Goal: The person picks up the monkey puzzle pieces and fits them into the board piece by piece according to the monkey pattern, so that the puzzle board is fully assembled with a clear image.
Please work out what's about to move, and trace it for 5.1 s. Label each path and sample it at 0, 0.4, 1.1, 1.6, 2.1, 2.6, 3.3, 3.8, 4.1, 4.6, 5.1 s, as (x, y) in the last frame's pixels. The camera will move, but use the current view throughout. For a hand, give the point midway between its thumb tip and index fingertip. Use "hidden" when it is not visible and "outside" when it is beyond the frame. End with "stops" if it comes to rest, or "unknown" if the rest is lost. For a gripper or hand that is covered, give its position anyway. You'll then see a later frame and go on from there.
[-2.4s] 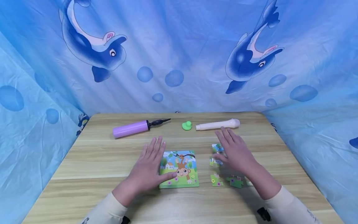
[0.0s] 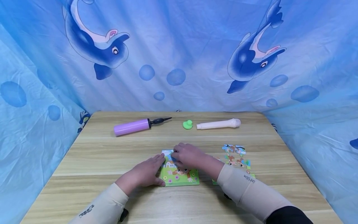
puzzle piece with branch and monkey tail: (229, 148) (229, 148) (228, 148) (227, 147) (226, 148) (213, 146) (178, 154) (176, 155) (176, 156) (180, 155) (180, 155)
right hand: (170, 161) (169, 162) (207, 141) (224, 150) (223, 151) (210, 148) (176, 157) (172, 158) (171, 158) (184, 151) (219, 141)

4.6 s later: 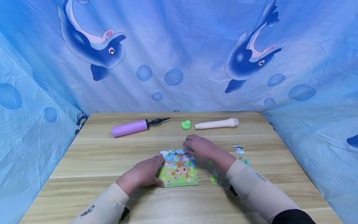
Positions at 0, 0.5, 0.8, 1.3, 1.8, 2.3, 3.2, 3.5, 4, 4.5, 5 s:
puzzle corner piece with sky and branch: (239, 149) (238, 149) (238, 148) (238, 148) (234, 146) (210, 145) (185, 155) (185, 156) (185, 156) (189, 155) (189, 156)
right hand: (182, 151) (218, 141) (230, 145) (233, 151) (229, 148) (205, 148) (181, 158) (181, 160) (180, 160) (183, 156) (207, 158)

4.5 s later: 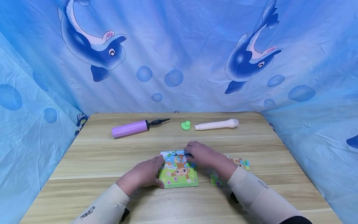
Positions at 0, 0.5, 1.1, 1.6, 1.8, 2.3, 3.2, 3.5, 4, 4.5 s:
puzzle piece with small house: (215, 161) (215, 161) (212, 161) (195, 160) (181, 163) (170, 165) stops
right hand: (183, 157) (207, 158) (209, 164) (191, 163) (179, 167) (171, 171) (167, 171) (167, 172) (190, 154) (222, 161)

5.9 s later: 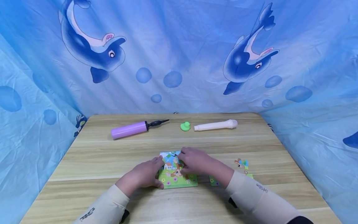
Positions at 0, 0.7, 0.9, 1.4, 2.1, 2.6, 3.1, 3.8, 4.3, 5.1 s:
puzzle piece with monkey ear and tree: (242, 164) (242, 164) (242, 164) (242, 164) hidden hidden (239, 161) (220, 160) (189, 165) (182, 167)
right hand: (179, 169) (170, 172) (170, 172) (170, 173) (200, 155) (231, 161) (236, 166) (217, 163) (187, 169) (180, 175)

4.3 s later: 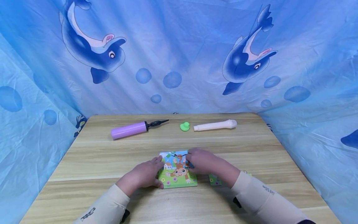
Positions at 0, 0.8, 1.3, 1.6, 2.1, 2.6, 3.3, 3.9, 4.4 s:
green puzzle corner piece with flowers: (214, 180) (214, 180) (214, 180) (214, 180) (213, 180) (201, 176) (167, 179) (165, 181) (166, 181)
right hand: (187, 169) (180, 174) (184, 169) (206, 174) (214, 185) (200, 178) (172, 181) (167, 185) (167, 185)

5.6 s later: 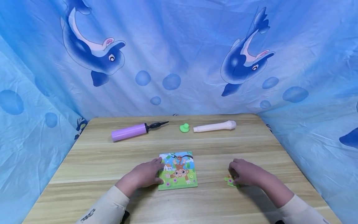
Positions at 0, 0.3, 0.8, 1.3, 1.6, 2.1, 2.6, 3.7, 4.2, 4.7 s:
green puzzle piece with monkey chin: (231, 181) (229, 181) (220, 183) (216, 184) (209, 180) (179, 177) (176, 180) (176, 182) stops
right hand: (230, 181) (228, 182) (216, 182) (214, 186) (205, 180) (181, 177) (172, 178) (173, 187) (198, 174) (228, 174)

